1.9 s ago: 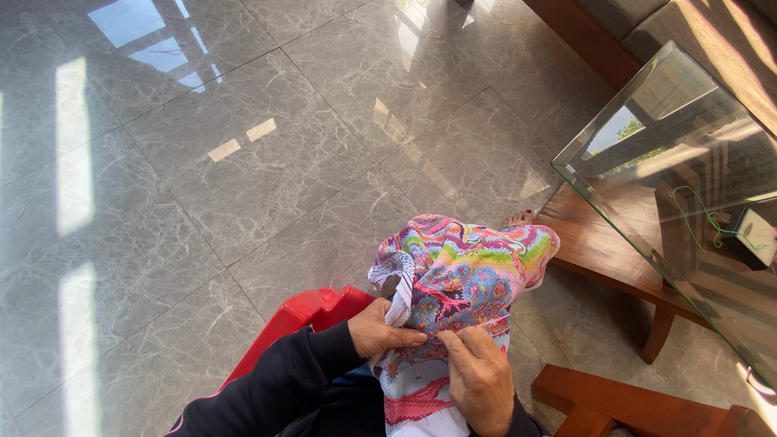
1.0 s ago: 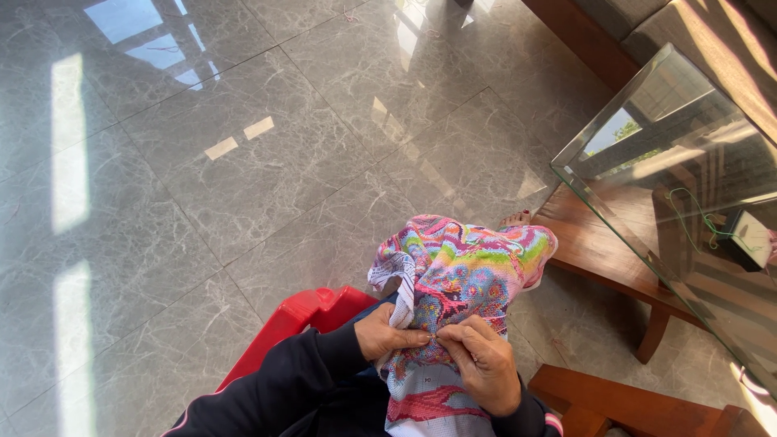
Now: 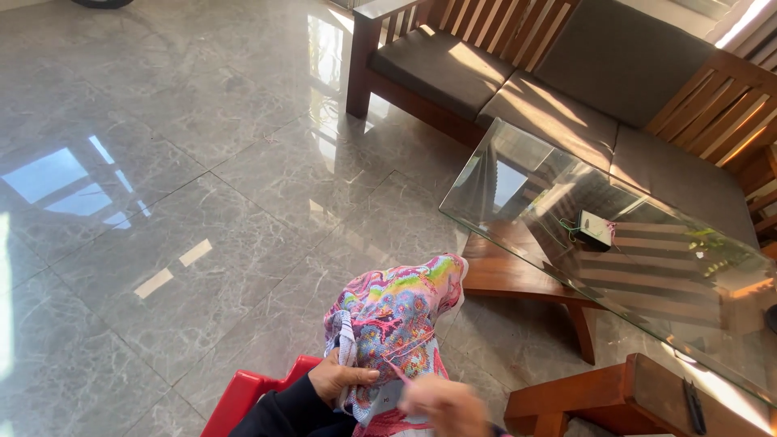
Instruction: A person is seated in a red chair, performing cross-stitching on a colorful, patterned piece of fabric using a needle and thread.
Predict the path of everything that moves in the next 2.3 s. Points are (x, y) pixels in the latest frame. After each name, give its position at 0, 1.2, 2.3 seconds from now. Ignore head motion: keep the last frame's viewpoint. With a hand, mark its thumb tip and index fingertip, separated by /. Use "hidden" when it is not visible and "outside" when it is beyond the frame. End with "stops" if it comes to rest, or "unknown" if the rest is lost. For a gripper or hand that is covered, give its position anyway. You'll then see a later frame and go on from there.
needle with pink thread: (402, 378) (407, 330) (384, 360)
right hand: (432, 399)/(416, 417) (409, 336)/(412, 326) (395, 365)/(388, 354)

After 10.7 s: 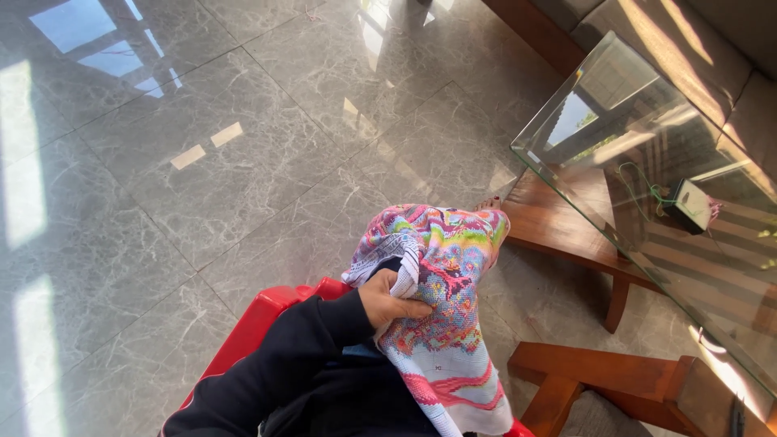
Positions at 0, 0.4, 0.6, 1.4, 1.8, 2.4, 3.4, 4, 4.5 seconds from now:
colorful cross-stitch fabric: (439, 291) (433, 282) (427, 275) (429, 279) (430, 279) (432, 278) (430, 275) (433, 280) (436, 280)
needle with pink thread: hidden hidden (413, 301) (489, 282) (530, 271) (423, 306) (423, 305) (425, 311) (424, 312)
left hand: (431, 312)/(439, 298) (407, 307)/(403, 302) (411, 308)/(412, 302) (400, 304)/(407, 290) (407, 309)/(411, 299) (412, 311)/(418, 304) (410, 313)/(416, 308) (418, 314)/(425, 308) (421, 314)/(426, 311)

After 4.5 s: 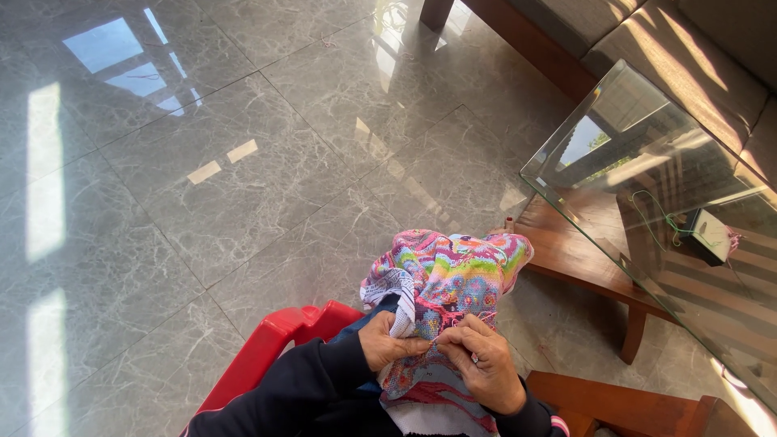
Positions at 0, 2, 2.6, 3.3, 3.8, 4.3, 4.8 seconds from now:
needle with pink thread: (435, 344) (521, 387) (444, 358) (447, 358) (440, 356) stops
left hand: (432, 345)/(436, 342) (439, 369)/(442, 342) (439, 370)/(445, 350) (440, 368)/(446, 348) (433, 355)/(437, 347) (435, 362)/(442, 349) (439, 376)/(442, 354)
right hand: (439, 343)/(438, 341) (501, 382)/(496, 374) (456, 366)/(452, 350) (451, 363)/(450, 354) (444, 356)/(443, 356) (442, 359)/(445, 362) (442, 363)/(438, 348)

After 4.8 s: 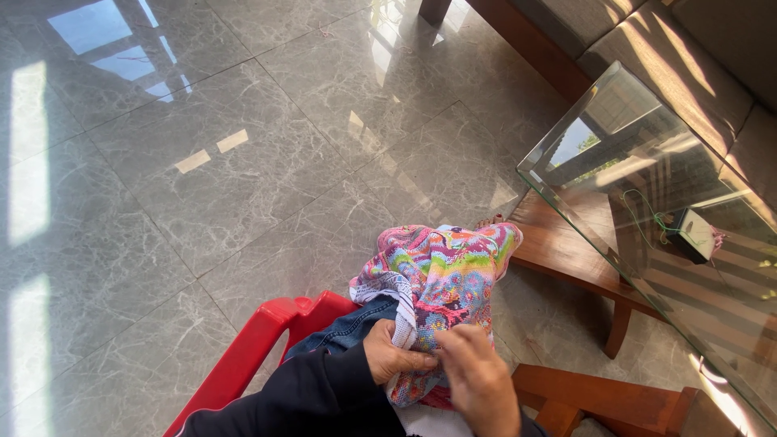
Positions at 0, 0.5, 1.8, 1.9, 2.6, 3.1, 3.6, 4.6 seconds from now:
needle with pink thread: (436, 346) (487, 331) hidden hidden (427, 353) stops
left hand: (435, 363)/(438, 343) (431, 366)/(439, 341) (427, 357)/(436, 335) stops
right hand: (439, 350)/(436, 336) (496, 339)/(488, 335) unknown

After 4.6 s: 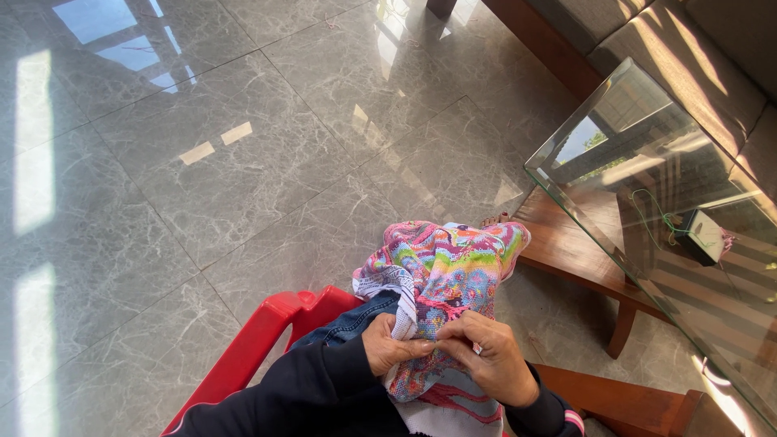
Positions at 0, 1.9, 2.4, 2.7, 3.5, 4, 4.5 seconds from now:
colorful cross-stitch fabric: (444, 305) (447, 321) (448, 315) stops
needle with pink thread: (435, 342) outside (448, 352) (449, 351) (448, 348) (446, 346) (446, 367)
left hand: (432, 348)/(442, 331) (446, 362)/(445, 336) (442, 365)/(449, 340) (442, 366)/(449, 340) (442, 358)/(449, 340) (440, 358)/(445, 344) (439, 368)/(445, 348)
right hand: (439, 342)/(439, 339) (596, 395)/(600, 391) (462, 360)/(456, 346) (461, 359)/(454, 345) (458, 347)/(451, 344) (450, 346)/(447, 349) (445, 373)/(457, 363)

